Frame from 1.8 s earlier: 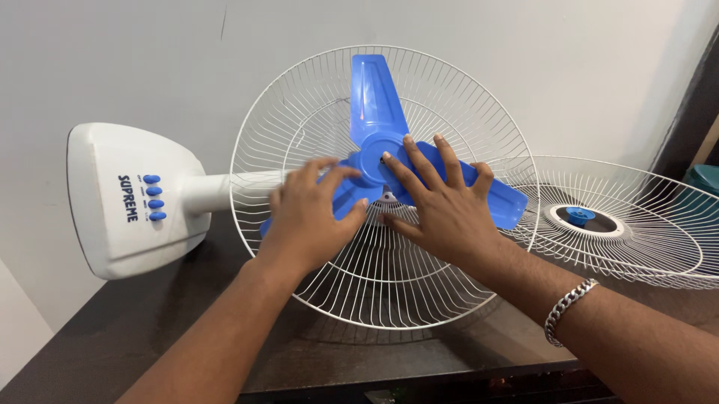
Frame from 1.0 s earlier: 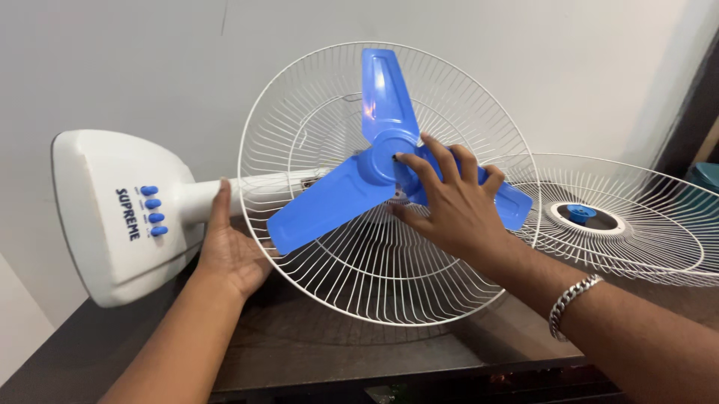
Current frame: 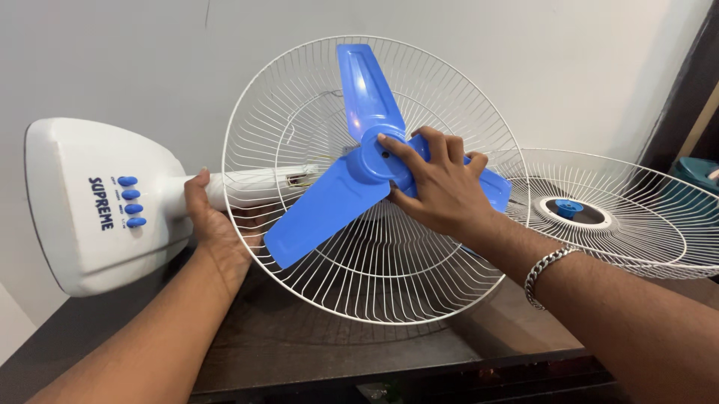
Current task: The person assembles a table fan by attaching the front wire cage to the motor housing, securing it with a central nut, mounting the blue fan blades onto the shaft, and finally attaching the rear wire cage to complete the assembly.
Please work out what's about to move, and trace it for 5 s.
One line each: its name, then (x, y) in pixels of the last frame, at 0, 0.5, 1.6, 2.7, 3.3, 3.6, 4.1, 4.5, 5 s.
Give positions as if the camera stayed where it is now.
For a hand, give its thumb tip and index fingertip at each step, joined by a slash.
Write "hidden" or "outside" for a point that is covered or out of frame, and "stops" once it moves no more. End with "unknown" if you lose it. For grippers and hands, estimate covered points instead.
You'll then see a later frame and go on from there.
left hand: (203, 172)/(247, 171) (197, 172)/(247, 186) (231, 169)/(288, 175) (224, 176)/(284, 179) unknown
right hand: (388, 194)/(384, 141) (382, 204)/(385, 144) (394, 211)/(391, 135) (392, 204)/(394, 140) (389, 209)/(394, 141) (393, 212)/(402, 127) (402, 210)/(392, 143) (389, 179)/(406, 114) (451, 139)/(467, 119)

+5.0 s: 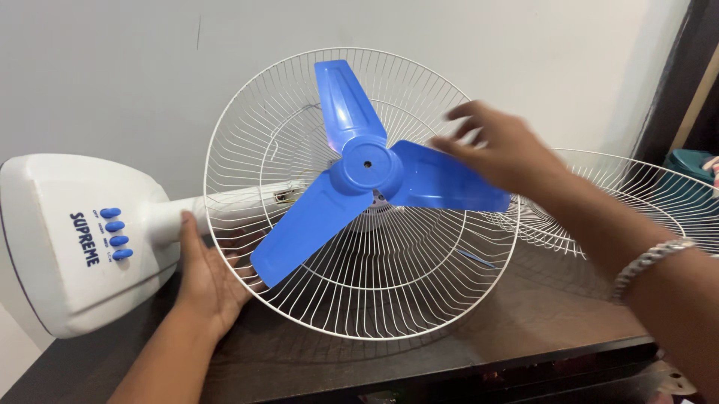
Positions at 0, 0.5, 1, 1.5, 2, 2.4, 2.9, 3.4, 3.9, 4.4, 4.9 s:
blue three-blade fan propeller: (367, 164) (367, 164) (367, 164) (367, 164) (367, 164) (374, 155) (376, 156) (379, 157) (382, 154) (387, 157) (399, 155)
blue plastic cap nut: (562, 206) (562, 206) (554, 187) (574, 155) (402, 137) (392, 148) (393, 154) (381, 165) (353, 189) (397, 133) (405, 121)
white table fan body with rear cage: (268, 198) (293, 191) (320, 183) stops
left hand: (182, 211)/(250, 218) (224, 206)/(234, 205) (216, 208)/(236, 210) (269, 192)/(236, 169) (399, 162)/(385, 112) (395, 173)/(378, 136) (396, 181)/(381, 137) (388, 186)/(370, 150) (356, 213)/(346, 178) (385, 155)/(383, 121) (397, 140)/(410, 111)
right hand: (437, 146)/(453, 123) (585, 210)/(590, 194) (538, 194)/(538, 186) (540, 160)/(550, 160) (392, 126)/(388, 128) (396, 139)/(399, 132) (410, 144)/(418, 141) (408, 148)/(413, 143) (404, 155)/(412, 151) (424, 138)/(425, 125) (422, 145)/(429, 130)

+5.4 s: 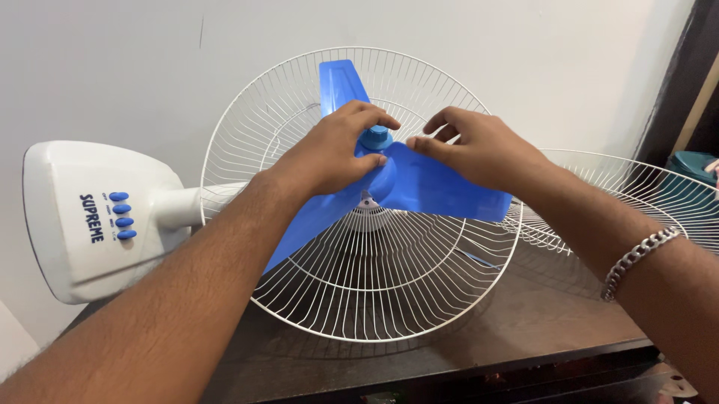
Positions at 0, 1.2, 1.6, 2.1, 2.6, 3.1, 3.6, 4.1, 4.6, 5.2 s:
white wire cage with open center ring: (613, 199) (622, 197) outside outside (464, 20) (391, 110) (381, 134) (378, 144) stops
left hand: (382, 163)/(395, 125) (398, 114)/(397, 69) (403, 89)/(393, 33) (414, 25)/outside (255, 32)/outside (237, 126)/(182, 109) (241, 147)/(192, 137) (240, 159)/(195, 155) (236, 157)/(187, 154) (250, 152)/(194, 142)
right hand: (413, 142)/(433, 134) (674, 204)/(673, 208) (699, 177)/(673, 185) outside/(672, 115) (660, 41)/(607, 80) (541, 122)/(533, 121) (515, 143)/(520, 142) (508, 148)/(512, 150) (512, 152)/(522, 156) (510, 153)/(516, 155)

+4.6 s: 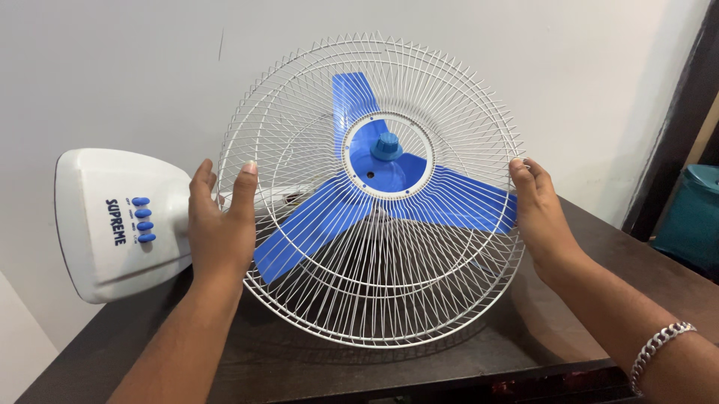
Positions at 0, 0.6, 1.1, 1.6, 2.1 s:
left hand: (255, 167)/(208, 163) (268, 163)/(215, 152) (299, 140)/(237, 100) (305, 141)/(256, 105) (258, 107)/(210, 77)
right hand: (518, 165)/(528, 168) (515, 166)/(522, 167) (487, 141)/(507, 113) (476, 145)/(493, 113) (516, 108)/(525, 83)

